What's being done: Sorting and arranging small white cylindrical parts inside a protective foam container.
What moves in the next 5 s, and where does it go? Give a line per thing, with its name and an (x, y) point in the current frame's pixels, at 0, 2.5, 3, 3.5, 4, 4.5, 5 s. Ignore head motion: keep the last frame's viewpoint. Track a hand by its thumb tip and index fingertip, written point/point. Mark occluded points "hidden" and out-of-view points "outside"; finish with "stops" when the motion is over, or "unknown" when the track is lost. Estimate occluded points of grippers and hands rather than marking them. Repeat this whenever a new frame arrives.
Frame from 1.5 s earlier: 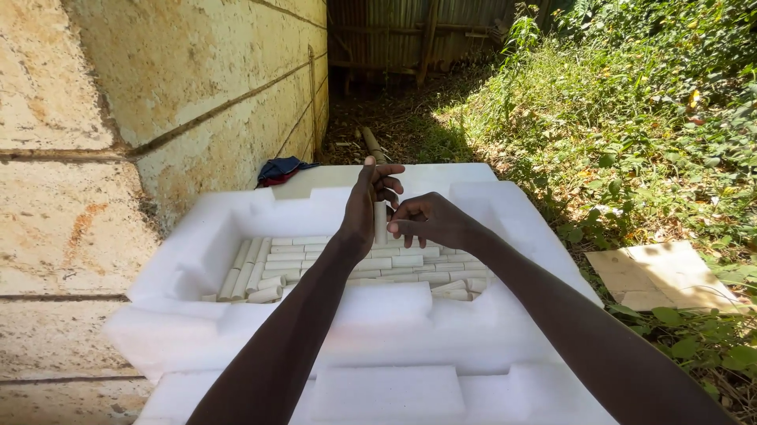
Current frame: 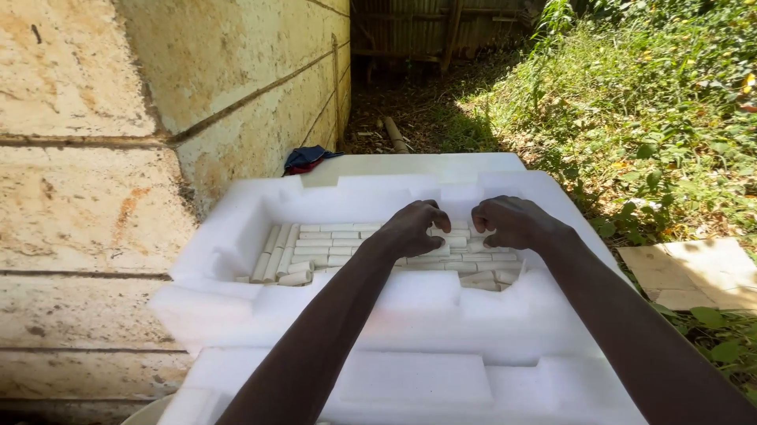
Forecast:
small bunch of white plastic tubes: hidden hidden outside (387, 418) outside outside outside
handful of white plastic tubes: hidden hidden hidden outside outside (459, 417) (444, 399)

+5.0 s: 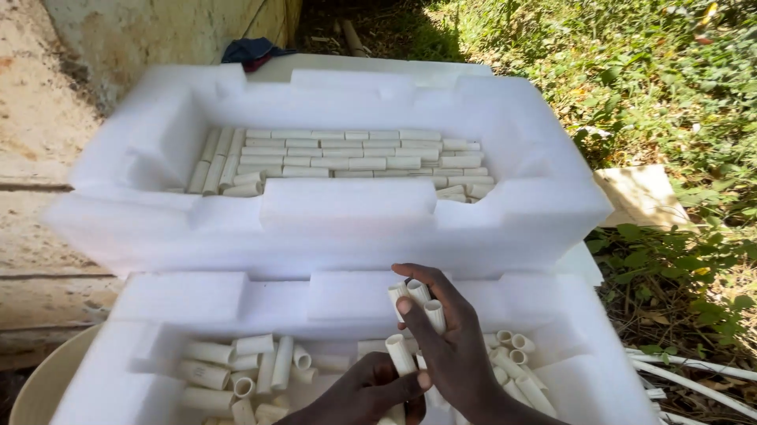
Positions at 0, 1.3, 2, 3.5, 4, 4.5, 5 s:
small bunch of white plastic tubes: (401, 364) (369, 318) (372, 323) hidden hidden (383, 322) (407, 236)
handful of white plastic tubes: (418, 307) (431, 315) (460, 132) (509, 92) (506, 86) (504, 80) (513, 74)
left hand: (431, 377)/(416, 416) (394, 317)/(392, 368) (396, 332)/(400, 346) unknown
right hand: (403, 299)/(391, 271) (399, 329)/(401, 315) (460, 148)/(455, 136) (492, 84)/(479, 79) (474, 126)/(479, 111) (493, 90)/(499, 78) (484, 77)/(482, 65)

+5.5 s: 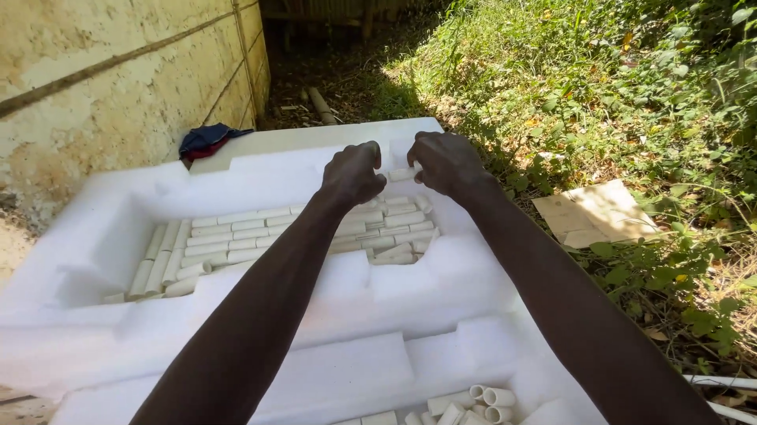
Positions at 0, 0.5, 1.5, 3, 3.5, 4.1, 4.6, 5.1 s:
small bunch of white plastic tubes: (365, 239) (376, 183) hidden hidden hidden hidden hidden hidden
left hand: (379, 177)/(376, 167) (382, 194)/(383, 192) (386, 194)/(401, 178) (390, 200)/(397, 194) (394, 197)/(402, 191) (388, 200)/(398, 194) (397, 203)/(407, 198) (396, 206)/(405, 198)
right hand: (418, 178)/(418, 167) (423, 182)/(420, 170) (422, 175)/(423, 175) (414, 178)/(427, 174) (418, 173)/(431, 167) (417, 176)/(430, 169) stops

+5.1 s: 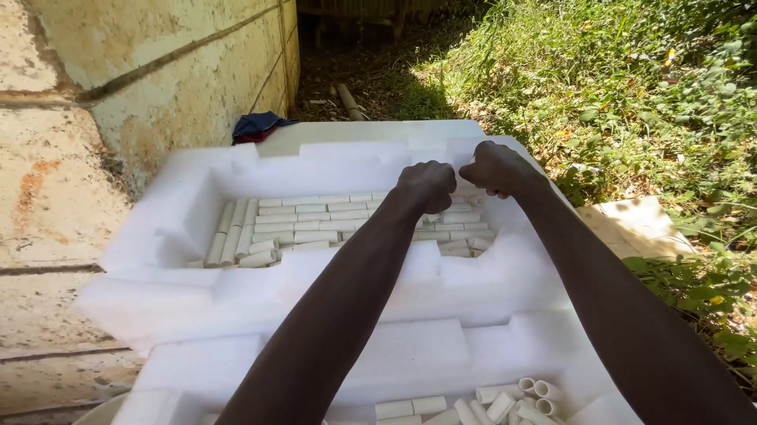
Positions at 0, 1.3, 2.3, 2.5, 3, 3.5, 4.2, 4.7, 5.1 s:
small bunch of white plastic tubes: hidden (315, 252) (314, 258) (315, 259) (313, 258) (312, 258) (309, 256) (309, 256) (425, 175)
handful of white plastic tubes: hidden (439, 188) (486, 180) hidden hidden hidden (472, 189) (468, 190) (468, 164)
left hand: (442, 199)/(450, 192) (333, 208)/(340, 234) (334, 219)/(325, 251) (335, 218)/(331, 250) (333, 218)/(330, 248) (329, 220)/(330, 247) (334, 218)/(324, 251) (333, 217)/(331, 242) (436, 178)/(424, 169)
right hand: (470, 175)/(482, 170) (427, 200)/(415, 194) (486, 178)/(478, 182) (491, 185)/(479, 193) (477, 193)/(478, 198) (491, 187)/(485, 198) (488, 179)/(491, 182) (484, 184)/(483, 183) (443, 177)/(441, 174)

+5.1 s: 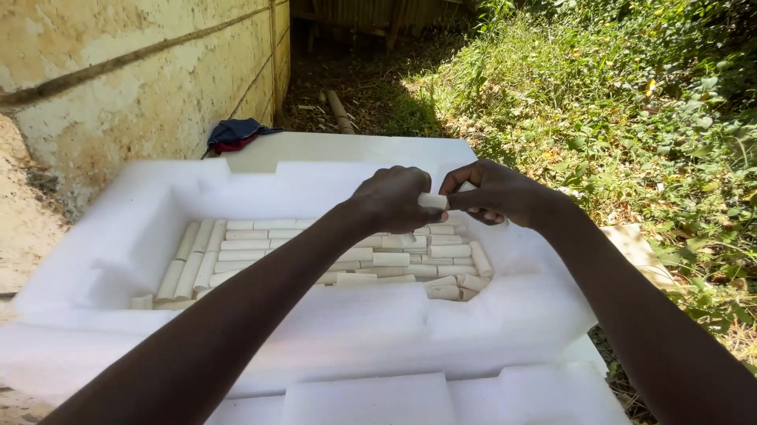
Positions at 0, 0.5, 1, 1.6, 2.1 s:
small bunch of white plastic tubes: (426, 205) (417, 195) (428, 203) (413, 194) (413, 197)
handful of white plastic tubes: (473, 196) (484, 187) (452, 160) (469, 204) (459, 222)
left hand: (438, 210)/(424, 198) (420, 201)/(417, 200) (452, 176)/(453, 191) (429, 184)/(425, 199) (427, 193)/(422, 207)
right hand: (446, 209)/(443, 205) (476, 186)/(451, 163) (446, 132)/(442, 112) (462, 214)/(453, 198) (464, 229)/(461, 220)

